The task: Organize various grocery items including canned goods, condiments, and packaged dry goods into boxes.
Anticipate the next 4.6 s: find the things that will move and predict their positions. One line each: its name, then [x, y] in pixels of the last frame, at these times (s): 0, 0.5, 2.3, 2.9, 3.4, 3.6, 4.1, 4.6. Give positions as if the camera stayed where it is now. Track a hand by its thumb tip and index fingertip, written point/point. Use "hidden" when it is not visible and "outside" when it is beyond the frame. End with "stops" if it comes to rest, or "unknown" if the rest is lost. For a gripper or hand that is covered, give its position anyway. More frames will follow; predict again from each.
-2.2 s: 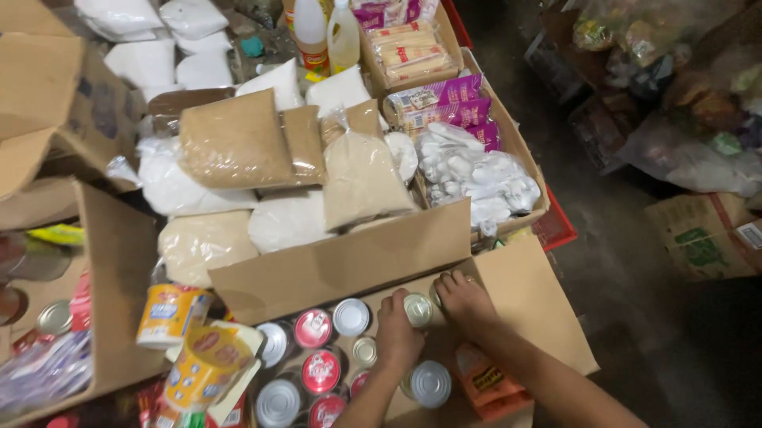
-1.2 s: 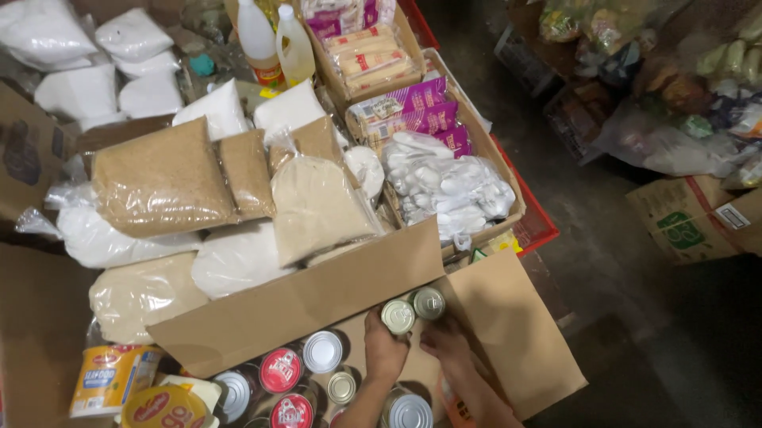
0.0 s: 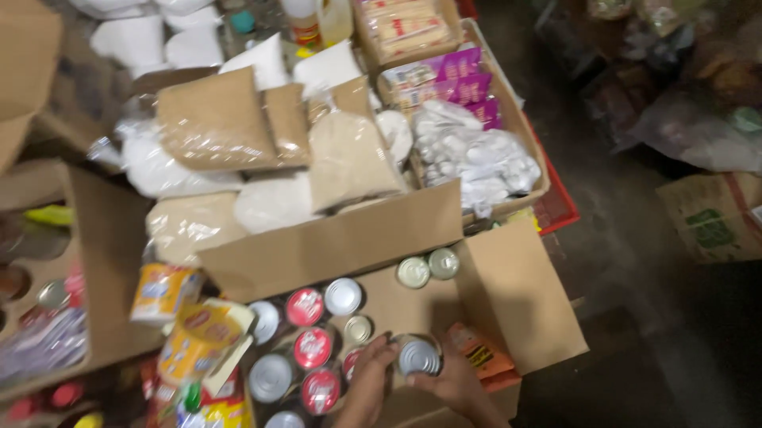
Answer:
yellow-green labelled can: [418, 358] [445, 337] hidden [409, 368] hidden hidden hidden hidden
dark can with shiny silver lid: hidden [403, 357] [375, 342] [388, 330] stops
left hand: [393, 348]/[390, 336] [399, 378]/[388, 332] [385, 365]/[358, 319] [392, 347]/[379, 322] [363, 413]/[352, 381] outside/[311, 405] outside/[276, 422] outside/[251, 417]
right hand: [417, 369]/[424, 333] [454, 351]/[467, 324] [406, 419]/[412, 382] [402, 381]/[408, 349] [395, 379]/[405, 336] [354, 370]/[362, 332] [352, 375]/[353, 350] [343, 338]/[351, 307]

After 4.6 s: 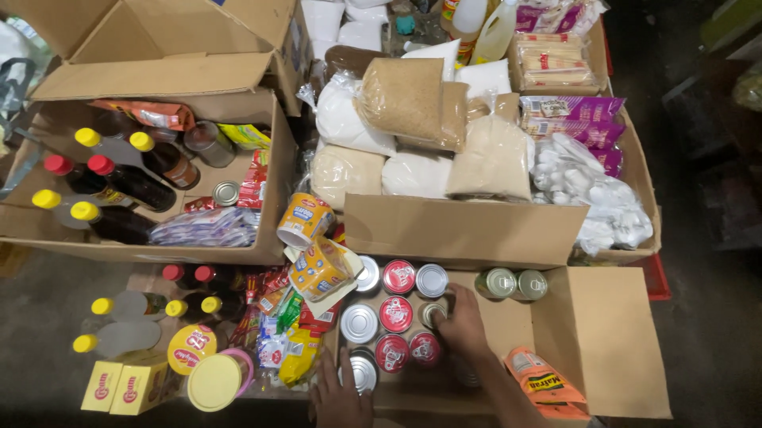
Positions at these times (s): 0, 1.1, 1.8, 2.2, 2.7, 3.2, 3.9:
cream labelled can: [364, 275] [361, 275] [482, 320] [530, 312] [531, 313] [539, 318] [539, 318]
orange Mafran pouches: [543, 383] [543, 383] [543, 383] [543, 383] [543, 383] [561, 376] [536, 375]
left hand: [370, 391]/[339, 345] [348, 373]/[343, 348] [335, 369]/[341, 345] [384, 409]/[354, 342] stops
right hand: [435, 311]/[448, 288] [351, 297]/[373, 252] [486, 333]/[502, 313] [514, 318]/[550, 311] [500, 315]/[505, 317] [514, 375]/[522, 347] [547, 375]/[541, 355]

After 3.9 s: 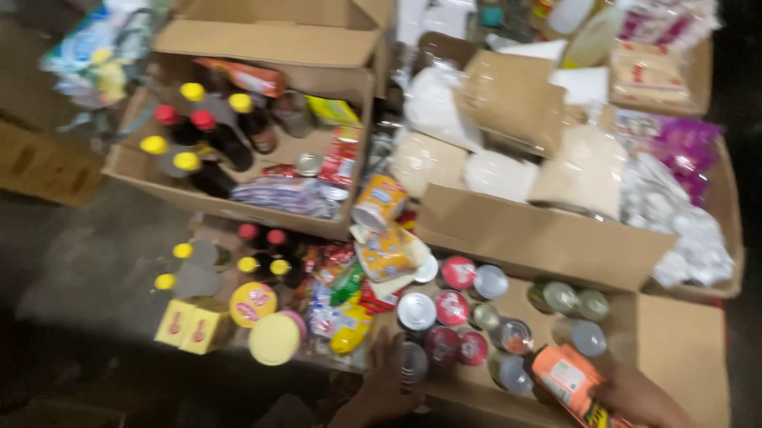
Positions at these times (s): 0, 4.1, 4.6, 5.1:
orange Mafran pouches: [575, 385] [305, 290] stops
large unlabelled metal can: [292, 114] [285, 112] [275, 119] [218, 219]
left hand: [420, 395]/[395, 332] [287, 132]/[286, 113] [286, 136]/[266, 97] [207, 232]/[199, 191]

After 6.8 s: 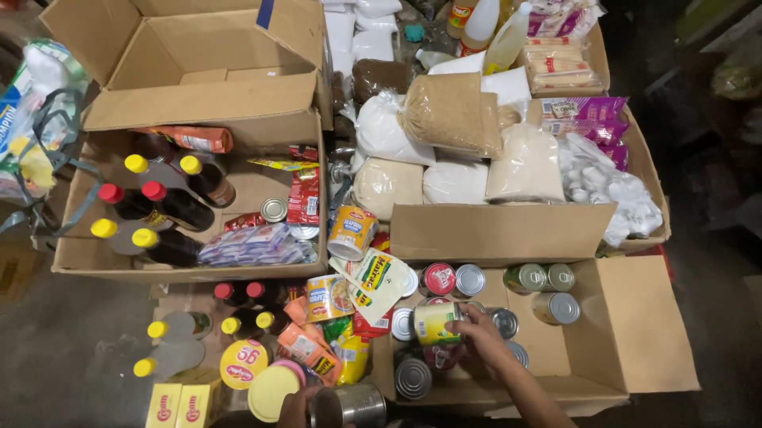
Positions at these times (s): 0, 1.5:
large unlabelled metal can: [348, 407] outside
yellow-green labelled can: [437, 322] [585, 367]
left hand: [349, 425]/[320, 386] outside/[377, 427]
right hand: [450, 326]/[446, 308] [573, 373]/[602, 367]

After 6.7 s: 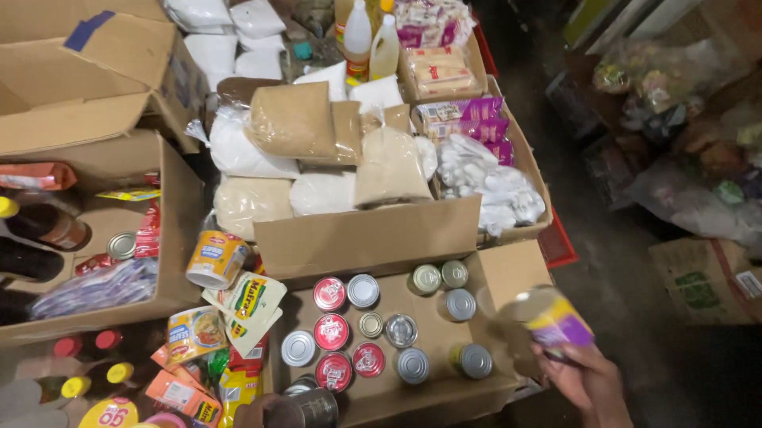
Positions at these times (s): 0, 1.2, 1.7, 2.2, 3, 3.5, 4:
large unlabelled metal can: [302, 411] [309, 417] outside outside [294, 427] [295, 424] [301, 419]
purple and yellow labelled can: [554, 322] [462, 345] [429, 315] [426, 303] [432, 302] [428, 309] [432, 309]
left hand: [280, 402]/[271, 386] outside/[280, 413] outside/[291, 411] outside/[293, 416] [270, 419]/[278, 405] [275, 416]/[278, 403] [279, 416]/[283, 402]
right hand: [570, 346]/[549, 317] [467, 346]/[480, 341] [430, 336]/[430, 295] [420, 323]/[433, 291] [431, 326]/[443, 291] [463, 305]/[452, 299] [462, 310]/[448, 310]

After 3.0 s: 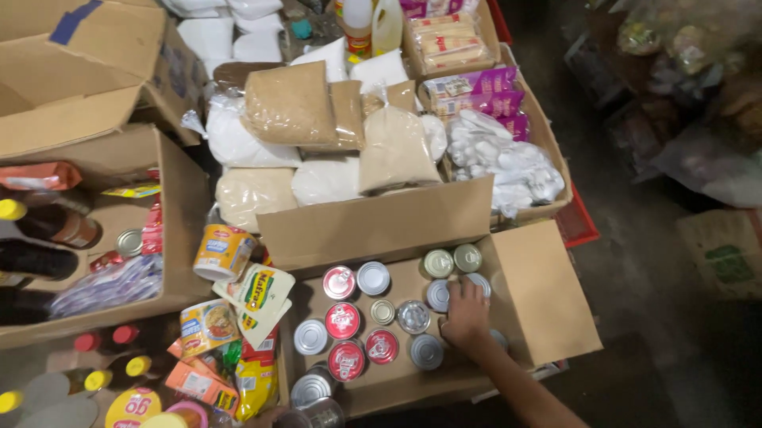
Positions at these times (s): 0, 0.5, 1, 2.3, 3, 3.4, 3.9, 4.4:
yellow-green labelled can: [426, 351] [426, 351] [426, 351] [426, 351] [426, 351] [416, 352] [447, 350] [446, 334]
large unlabelled metal can: [310, 417] [310, 415] [316, 409] [319, 424] [323, 418] [322, 417] [322, 420] [329, 419]
yellow-green labelled can: [497, 341] [497, 341] [497, 341] [466, 339] [467, 321] [474, 320] stops
left hand: [286, 409]/[293, 396] [290, 408]/[293, 395] [294, 407]/[298, 393] outside outside/[298, 401] outside/[296, 396] outside/[295, 400] outside/[302, 398]
right hand: [441, 319]/[453, 283] [476, 295]/[464, 289] [474, 301]/[459, 301] [469, 345]/[472, 326] [463, 332]/[479, 295] [405, 377]/[424, 335] [457, 349]/[460, 345] [451, 356]/[458, 314]

